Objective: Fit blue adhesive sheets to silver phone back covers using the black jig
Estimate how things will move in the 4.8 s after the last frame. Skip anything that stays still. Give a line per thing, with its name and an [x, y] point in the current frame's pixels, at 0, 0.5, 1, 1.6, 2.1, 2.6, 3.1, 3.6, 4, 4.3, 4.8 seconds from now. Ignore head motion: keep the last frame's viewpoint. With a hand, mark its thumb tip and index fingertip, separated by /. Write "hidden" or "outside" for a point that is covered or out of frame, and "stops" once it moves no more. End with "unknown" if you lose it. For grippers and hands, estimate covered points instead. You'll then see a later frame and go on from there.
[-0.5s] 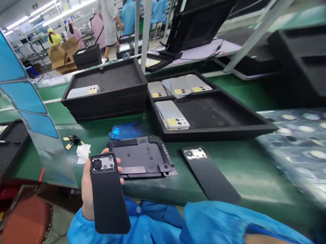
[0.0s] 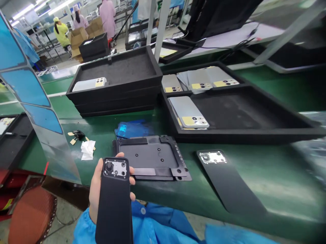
black phone back cover: [115, 205] [116, 198] [121, 200] [120, 199] [120, 201] [122, 201] [122, 202] [121, 202] [123, 202] [121, 203] [119, 204]
stack of silver phone back covers: hidden hidden [227, 192] [227, 191] [225, 190] [225, 189] [224, 188] [223, 188] [221, 187] [219, 186] [218, 185]
left hand: [106, 158]/[123, 155] [112, 162]/[125, 158] [115, 162]/[129, 158] [117, 162]/[131, 160] [118, 162]/[131, 161] [118, 163]/[131, 161] [117, 163]/[132, 162] [117, 163]/[130, 162] [115, 165]/[129, 164] [115, 165]/[129, 167] [118, 165]/[131, 167]

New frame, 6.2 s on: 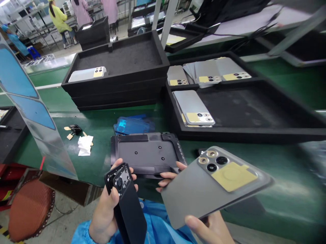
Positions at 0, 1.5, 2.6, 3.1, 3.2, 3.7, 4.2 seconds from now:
black phone back cover: [127, 207] [116, 209] [114, 208] [129, 215] [129, 216] [129, 216] [133, 212]
stack of silver phone back covers: [210, 188] [212, 187] [213, 189] [222, 188] [216, 185] [207, 182] [205, 188]
left hand: [114, 184]/[119, 164] [106, 166]/[125, 165] [113, 166]/[130, 166] [115, 177]/[131, 172] [116, 178]/[132, 173] [120, 178]/[136, 175] [116, 179]/[130, 168]
right hand: [184, 207]/[180, 167] [186, 206]/[182, 167] [192, 211]/[184, 166] outside/[180, 153] [258, 231]/[172, 153] [257, 217]/[170, 147] [222, 232]/[171, 160]

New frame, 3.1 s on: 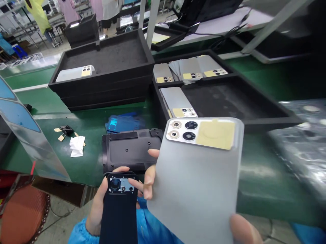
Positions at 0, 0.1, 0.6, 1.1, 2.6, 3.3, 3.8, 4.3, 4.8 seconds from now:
black phone back cover: [120, 213] [121, 214] [121, 214] [124, 210] [112, 213] [117, 210] [117, 210] [116, 213] [115, 213]
stack of silver phone back covers: [198, 179] [193, 177] [186, 175] [186, 180] [179, 202] [174, 199] [170, 200] stops
left hand: [106, 177]/[121, 170] [107, 178]/[123, 172] [112, 177]/[127, 173] [107, 179]/[120, 167] [107, 167]/[123, 165] [109, 167]/[125, 165] [108, 167]/[124, 164] [111, 166]/[125, 168] [115, 167]/[129, 172]
right hand: [254, 240]/[162, 149] [227, 216]/[155, 149] [225, 203]/[155, 144] [199, 220]/[157, 156] outside/[155, 178] [197, 241]/[155, 175] [191, 238]/[150, 174] stops

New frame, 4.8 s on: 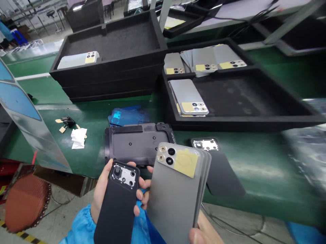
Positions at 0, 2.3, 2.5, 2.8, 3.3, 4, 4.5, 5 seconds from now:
black phone back cover: [117, 205] hidden [133, 194] [133, 194] [127, 196] [119, 198] [108, 205] [109, 206]
stack of silver phone back covers: [176, 196] hidden [222, 212] [215, 207] [203, 200] [149, 200] [173, 200] [170, 199]

